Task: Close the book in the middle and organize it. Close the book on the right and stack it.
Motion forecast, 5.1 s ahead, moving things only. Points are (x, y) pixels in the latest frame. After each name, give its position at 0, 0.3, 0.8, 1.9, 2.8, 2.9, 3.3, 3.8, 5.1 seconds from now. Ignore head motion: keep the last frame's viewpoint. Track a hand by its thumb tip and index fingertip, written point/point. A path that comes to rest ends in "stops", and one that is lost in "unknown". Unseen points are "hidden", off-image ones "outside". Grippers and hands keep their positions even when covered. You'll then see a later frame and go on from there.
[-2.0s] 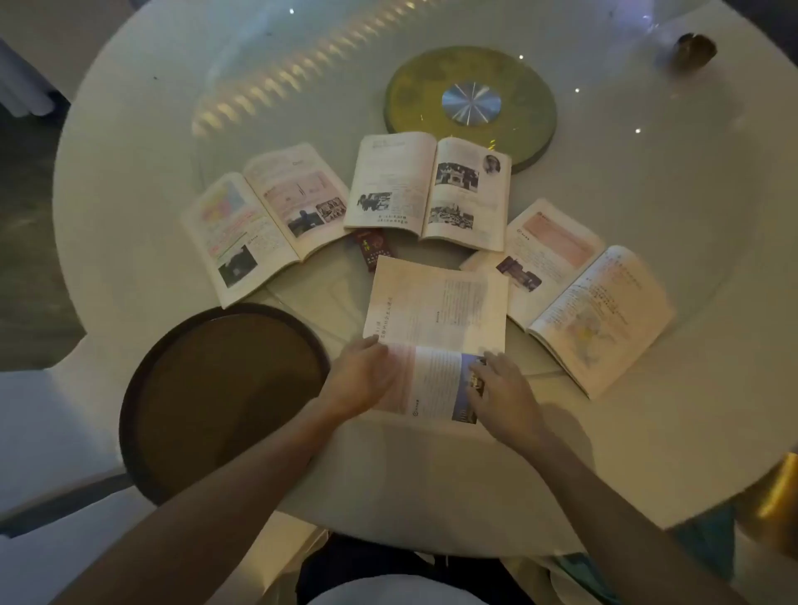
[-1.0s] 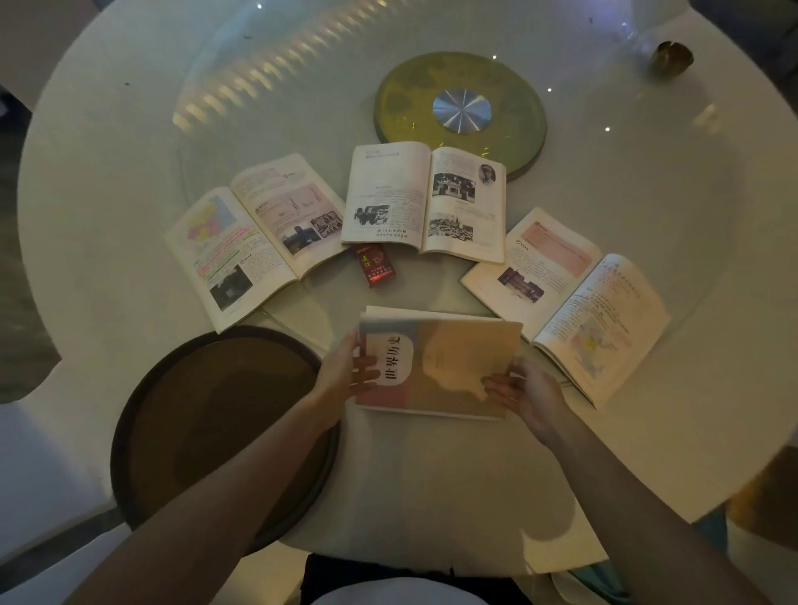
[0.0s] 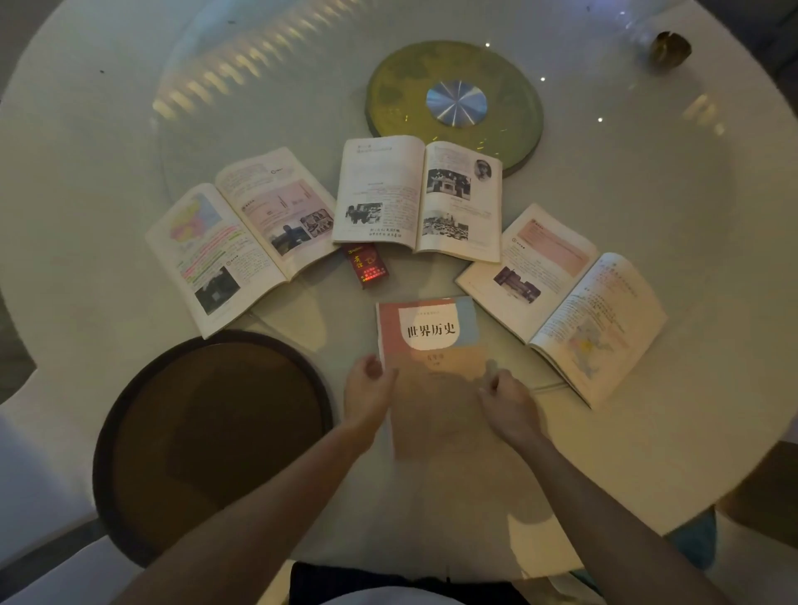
World History textbook with battleship cover: (565, 299) (565, 299) (560, 296) (522, 287) (575, 323) (577, 326) (569, 315) (465, 370) (433, 357)
left hand: (392, 366)/(374, 355) (411, 346)/(399, 331) (543, 363)/(529, 334) (527, 335)/(510, 338) (549, 316)/(544, 308) (550, 322)/(539, 308) (542, 266)/(555, 300) (466, 350)/(452, 331) (394, 367)/(369, 351)
right hand: (483, 387)/(491, 391) (504, 389)/(503, 398) (601, 381)/(589, 386) (584, 277)/(591, 264) (614, 377)/(614, 379) (617, 380)/(613, 372) (636, 365)/(627, 334) (557, 422)/(536, 384) (496, 338)/(498, 334)

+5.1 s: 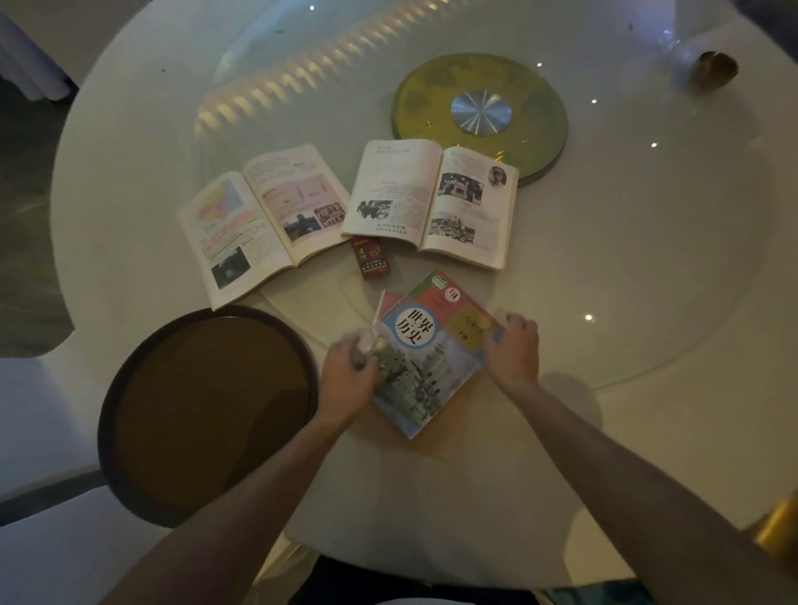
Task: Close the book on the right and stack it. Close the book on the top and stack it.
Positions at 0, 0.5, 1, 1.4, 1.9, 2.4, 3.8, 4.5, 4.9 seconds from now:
World History textbook with battleship cover: (424, 353) (421, 376) (412, 380) (425, 358) (427, 371) (427, 371) (427, 371) (427, 371) hidden
Chinese History textbook with golden cover: (433, 201) (433, 201) (433, 201) (433, 201) (431, 199) (428, 202) (466, 200) (442, 311) (430, 342)
left hand: (378, 355)/(359, 338) (372, 386)/(364, 402) (377, 365)/(377, 366) (398, 339)/(392, 343) (369, 199)/(355, 204) (377, 202)/(362, 209) (440, 195)/(439, 191) (400, 313)/(396, 312) (384, 355)/(380, 354)
right hand: (487, 341)/(491, 337) (463, 388)/(454, 375) (452, 374)/(463, 389) (461, 340)/(476, 359) (502, 239)/(497, 250) (480, 219)/(482, 227) (496, 222)/(490, 228) (479, 314)/(471, 313) (465, 350)/(474, 339)

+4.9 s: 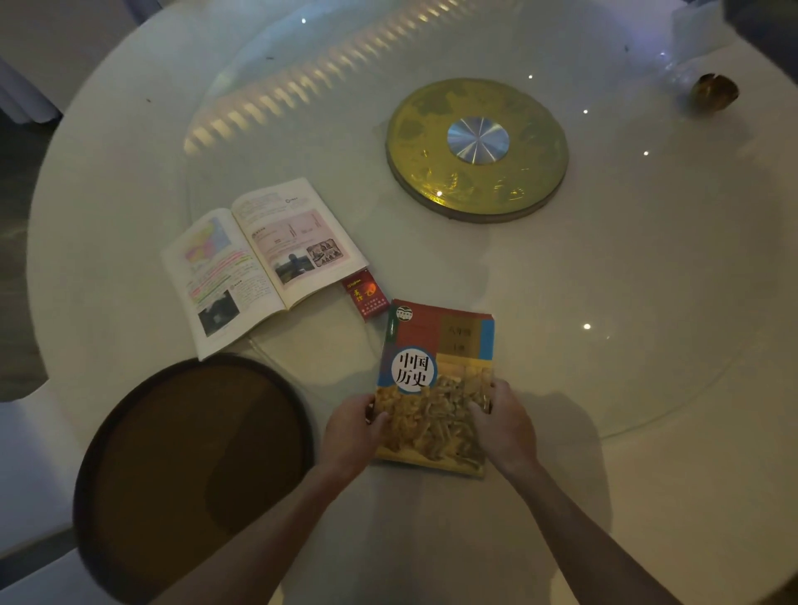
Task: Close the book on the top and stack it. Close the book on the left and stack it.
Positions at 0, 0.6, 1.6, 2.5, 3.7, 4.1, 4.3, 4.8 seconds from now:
Chinese History textbook with horse chariot cover: (262, 262) (262, 262) (255, 263) (260, 284) (437, 403) (431, 391) (432, 393) (440, 395)
left hand: (386, 409)/(381, 407) (274, 319)/(271, 315) (198, 304)/(199, 308) (244, 281)/(258, 274) (389, 421)/(393, 405) (380, 412)/(378, 405) (378, 418)/(383, 414) (380, 416)/(397, 412)
right hand: (471, 401)/(480, 386) (389, 294)/(408, 271) (299, 237)/(309, 255) (269, 273)/(258, 268) (475, 423)/(469, 410) (477, 414)/(481, 409) (479, 419)/(477, 412) (491, 430)/(483, 437)

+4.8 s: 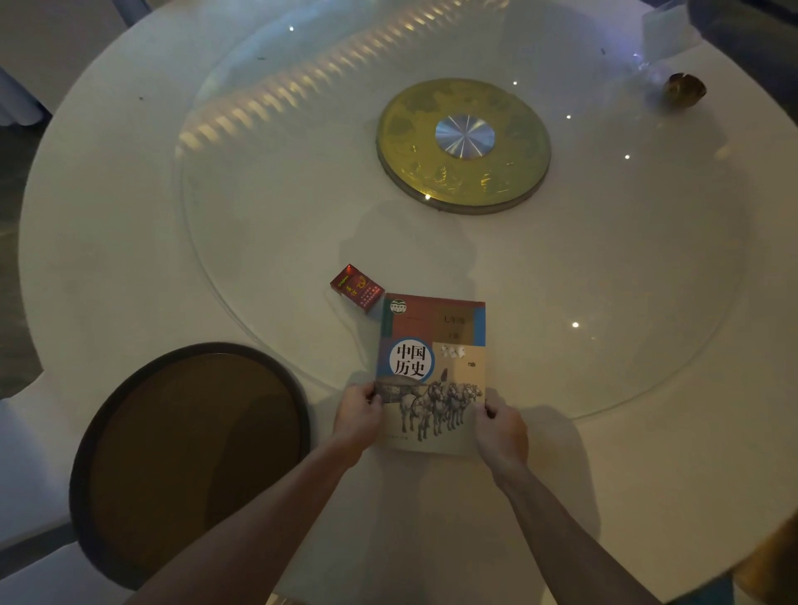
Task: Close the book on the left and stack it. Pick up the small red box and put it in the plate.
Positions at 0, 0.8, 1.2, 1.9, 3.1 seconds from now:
Chinese History textbook with horse chariot cover: (431, 375) (446, 319) stops
small red box: (357, 287) (357, 287) (357, 287) (338, 308) (245, 396)
left hand: (374, 396)/(390, 393) (395, 336)/(404, 329) (377, 323)/(362, 316) (314, 313)/(319, 302) (226, 401)/(224, 382)
right hand: (481, 406)/(473, 414) (490, 347)/(486, 365) (471, 313)/(480, 301) (348, 313)/(355, 286) (250, 407)/(258, 387)

